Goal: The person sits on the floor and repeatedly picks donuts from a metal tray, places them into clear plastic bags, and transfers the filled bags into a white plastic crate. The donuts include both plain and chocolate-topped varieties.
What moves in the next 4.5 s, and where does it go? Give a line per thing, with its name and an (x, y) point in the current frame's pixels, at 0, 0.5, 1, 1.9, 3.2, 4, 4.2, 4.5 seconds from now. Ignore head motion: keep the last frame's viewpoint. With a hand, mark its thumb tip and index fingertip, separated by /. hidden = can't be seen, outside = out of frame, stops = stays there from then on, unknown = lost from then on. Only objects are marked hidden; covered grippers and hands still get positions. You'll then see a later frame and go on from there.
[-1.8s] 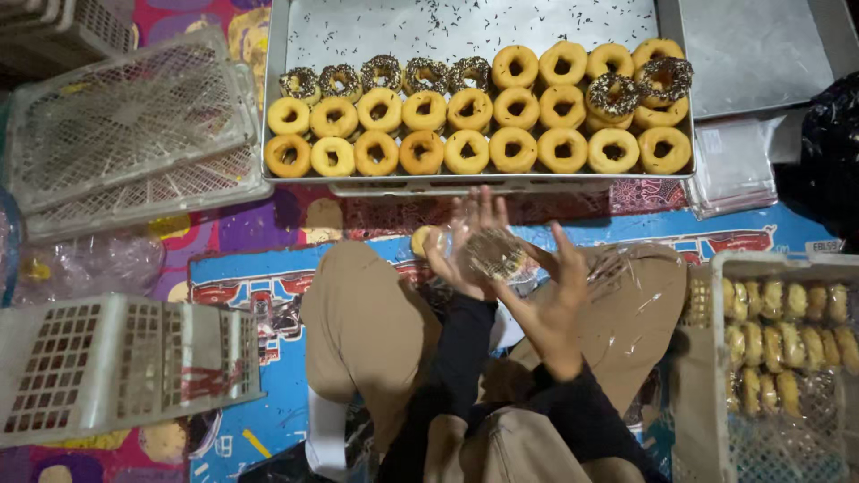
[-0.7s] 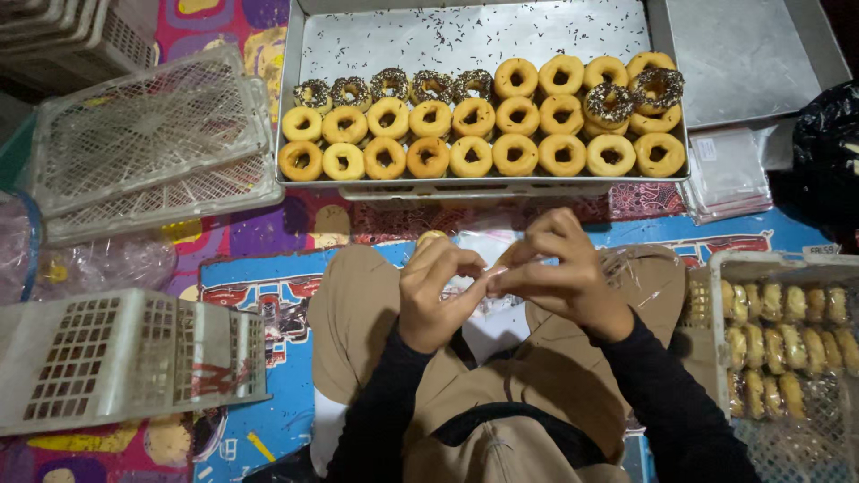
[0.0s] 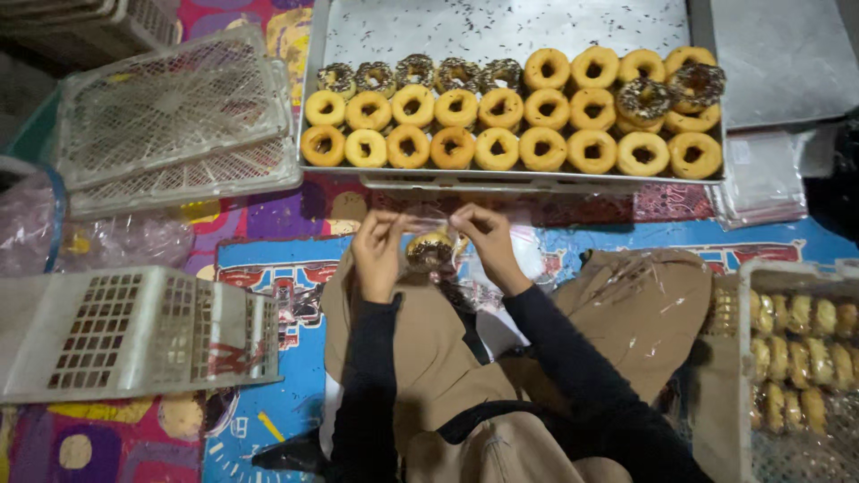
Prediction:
chocolate sprinkle donut: (429, 251) (419, 283) (420, 283) (450, 231) stops
chocolate sprinkle donut: (643, 99) (643, 99) (643, 99) (643, 99) (542, 238) (530, 299) (539, 249) (503, 253)
clear plastic bag: (429, 241) (419, 275) (420, 285) (450, 231) stops
clear plastic bag: hidden hidden hidden (516, 235) (479, 222) (529, 285) (533, 255) (514, 268)
left hand: (402, 224)/(400, 227) (390, 243)/(387, 245) (403, 279)/(394, 284) (520, 233)/(500, 216) (439, 207)/(457, 193) (512, 249)/(514, 245) (515, 274)/(513, 263) (498, 275)/(500, 258)
right hand: (449, 231)/(453, 240) (437, 246)/(436, 257) (457, 279)/(455, 290) (537, 253)/(523, 240) (538, 258)/(595, 205) (544, 269)/(540, 219) (545, 267)/(544, 246) (550, 257)/(553, 249)

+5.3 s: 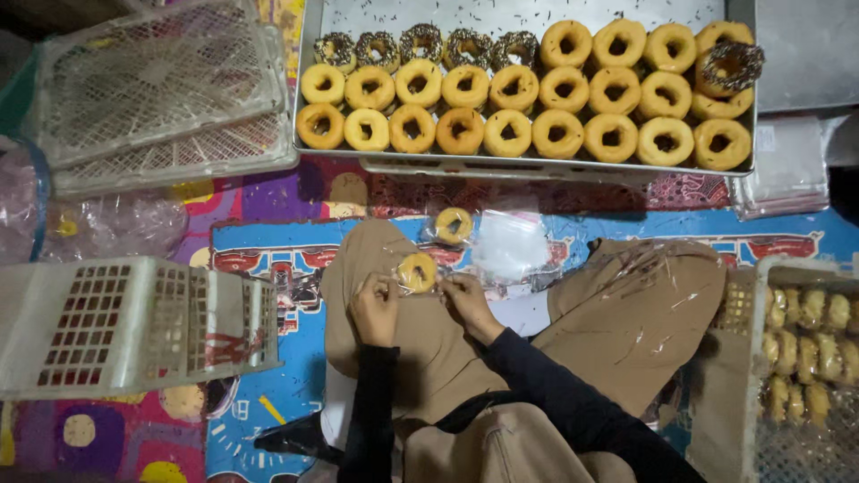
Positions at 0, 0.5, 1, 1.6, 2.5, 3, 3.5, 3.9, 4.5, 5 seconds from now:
wrapped yellow donut: hidden (449, 230) (732, 335) hidden hidden hidden hidden hidden hidden hidden
chocolate sprinkle donut: (452, 224) (450, 223) (773, 331) hidden hidden hidden hidden hidden hidden hidden
chocolate sprinkle donut: (417, 272) (450, 219) (746, 316) hidden hidden hidden hidden hidden hidden hidden
chocolate sprinkle donut: (732, 66) (732, 66) (732, 66) (732, 66) (732, 66) (732, 66) (714, 66) (594, 195) (474, 227) (550, 296)
clear plastic bag: (417, 276) (450, 218) (761, 318) hidden hidden hidden hidden hidden hidden hidden
clear plastic bag: hidden hidden hidden hidden (496, 244) (582, 249) (481, 204) (478, 211) (483, 233) (560, 308)
left hand: (392, 273)/(383, 277) (443, 207)/(429, 205) (570, 275)/(568, 246) (444, 242)/(430, 219) (471, 302)/(460, 280) (571, 264)/(582, 249) (448, 190)/(457, 184) (430, 197)/(446, 181) (476, 228)/(440, 184) (533, 279)/(524, 267)
right hand: (441, 275)/(444, 289) (447, 226)/(472, 223) (713, 341)/(766, 325) outside (507, 232)/(510, 225) (559, 269)/(548, 248) (675, 110)/(765, 46) (594, 219)/(660, 134) (515, 262)/(555, 192) (577, 270)/(586, 227)

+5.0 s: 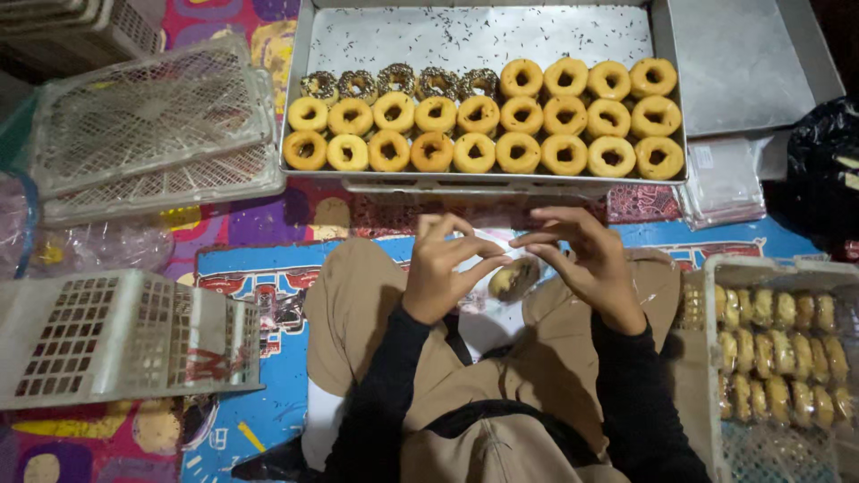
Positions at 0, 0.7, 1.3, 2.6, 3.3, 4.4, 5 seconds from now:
chocolate sprinkle donut: (511, 279) (440, 248) (396, 285) (414, 229) stops
yellow donut with chocolate side: (612, 157) (612, 157) (612, 157) (608, 151) (464, 220) hidden (459, 254)
clear plastic bag: (510, 271) (440, 250) (397, 288) (415, 226) stops
clear plastic bag: hidden hidden hidden (464, 234) (462, 217) (496, 255) (458, 260)
left hand: (496, 265)/(488, 255) (426, 267)/(425, 256) (371, 290)/(364, 299) (441, 219)/(450, 217) (428, 218)/(434, 186) (482, 267)/(487, 247) (447, 287)/(447, 277)
right hand: (530, 248)/(535, 209) (538, 240)/(541, 213) (420, 284)/(424, 295) (592, 159)/(599, 135) (475, 243)/(501, 184) (509, 269)/(518, 256) (471, 275)/(467, 257)

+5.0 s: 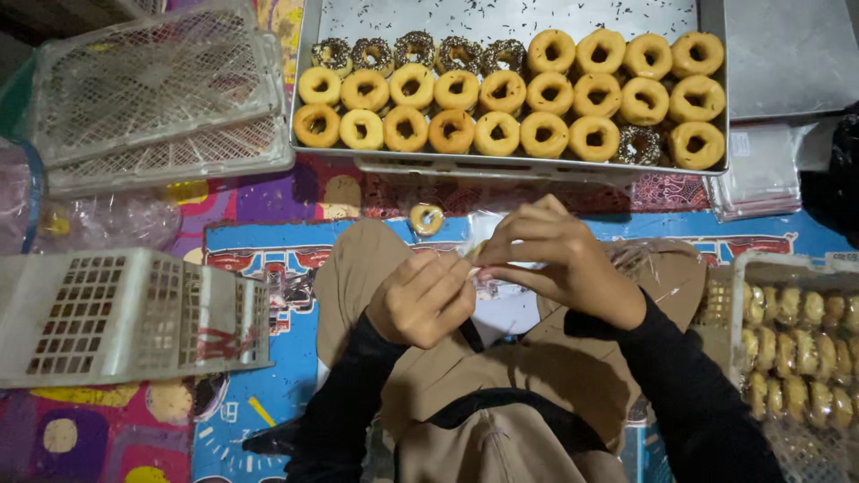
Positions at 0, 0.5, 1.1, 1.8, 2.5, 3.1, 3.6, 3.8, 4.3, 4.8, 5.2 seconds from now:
yellow donut with chocolate side: (475, 252) (429, 249) (399, 247) (427, 217) stops
yellow donut with chocolate side: (544, 134) (544, 134) (544, 134) (544, 134) (544, 134) (544, 134) (556, 124) (495, 239) (474, 201) (523, 227) (438, 250)
clear plastic bag: (475, 262) (435, 252) (398, 233) (427, 217) stops
clear plastic bag: hidden hidden hidden (483, 223) (487, 222) (497, 212) (434, 210) (457, 208) (474, 202) (522, 240) (444, 258)
left hand: (462, 290)/(463, 279) (406, 248)/(400, 240) (369, 192)/(366, 198) (427, 209)/(420, 187) (488, 216)/(466, 194) (473, 198)/(485, 194) (400, 199)/(418, 192) (424, 197)/(442, 182) (463, 207)/(443, 173) (515, 254)/(511, 238) (443, 267)/(444, 256)
right hand: (489, 277)/(485, 258) (553, 248)/(538, 215) (427, 205)/(421, 206) (494, 220)/(496, 206) (498, 231)/(493, 226) (508, 259)/(499, 227) (525, 145)/(564, 83) (490, 266)/(557, 200) (480, 224)/(523, 170) (545, 250)/(533, 225) (565, 232)/(560, 200)

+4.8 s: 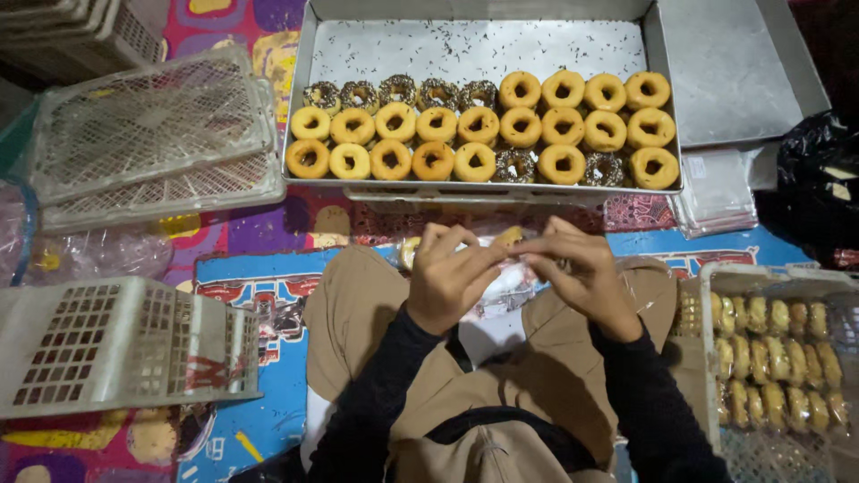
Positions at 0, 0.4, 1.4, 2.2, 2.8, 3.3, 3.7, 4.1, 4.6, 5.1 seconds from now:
chocolate sprinkle donut: hidden hidden hidden (526, 259) (712, 440) (718, 413) stops
yellow donut with chocolate side: (411, 251) (411, 251) (411, 251) (526, 252) (723, 441) hidden hidden hidden hidden hidden
yellow donut with chocolate side: (506, 240) (430, 260) (399, 315) (527, 246) (729, 442) hidden hidden hidden hidden hidden
yellow donut with chocolate side: (561, 164) (561, 164) (561, 164) (561, 164) (561, 164) (561, 164) (561, 164) (561, 164) (558, 152) (461, 224)
clear plastic bag: (506, 251) (436, 266) (399, 317) (527, 246) hidden hidden hidden hidden hidden hidden
clear plastic bag: hidden hidden hidden hidden hidden hidden (479, 257) (527, 226) (448, 231) (460, 223)
left hand: (501, 265)/(496, 250) (435, 275)/(435, 264) (380, 313)/(371, 317) (507, 253)/(497, 226) (571, 268)/(569, 246) (368, 263)/(378, 249) (410, 264)/(406, 251) (534, 262)/(538, 252) (420, 211)/(436, 208) (434, 213)/(434, 185)
right hand: (526, 259)/(515, 237) (546, 248)/(540, 218) (419, 314)/(427, 319) (508, 269)/(514, 245) (697, 436)/(731, 443) (571, 274)/(571, 257) (486, 253)/(490, 250) (525, 252)/(520, 220) (556, 159)/(562, 130) (475, 248)/(503, 190)

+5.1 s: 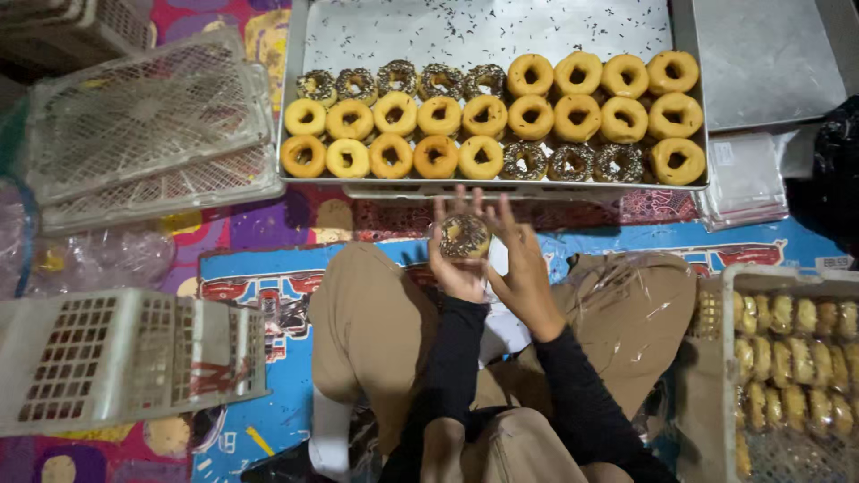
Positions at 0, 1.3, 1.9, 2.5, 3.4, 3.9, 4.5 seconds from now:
yellow donut with chocolate side: (463, 237) (429, 302) (408, 296) (406, 270) (431, 250) (431, 250) hidden
yellow donut with chocolate side: (678, 161) (678, 161) (678, 161) (678, 161) (678, 161) (674, 158) (442, 237)
clear plastic bag: (463, 235) (430, 289) (409, 279) (406, 271) (431, 250) (431, 250) hidden
clear plastic bag: hidden hidden hidden (480, 277) (543, 243) (464, 239) (442, 234)
left hand: (435, 228)/(436, 196) (404, 254)/(404, 254) (377, 245)/(376, 250) (384, 268)/(376, 272) (524, 267)/(498, 232) (436, 222)/(448, 219) (433, 237)/(410, 196)
right hand: (477, 267)/(507, 209) (507, 280)/(498, 234) (434, 253)/(436, 263) (481, 280)/(490, 268) (516, 275)/(537, 232) (657, 171)/(692, 155) (480, 257)/(505, 202)

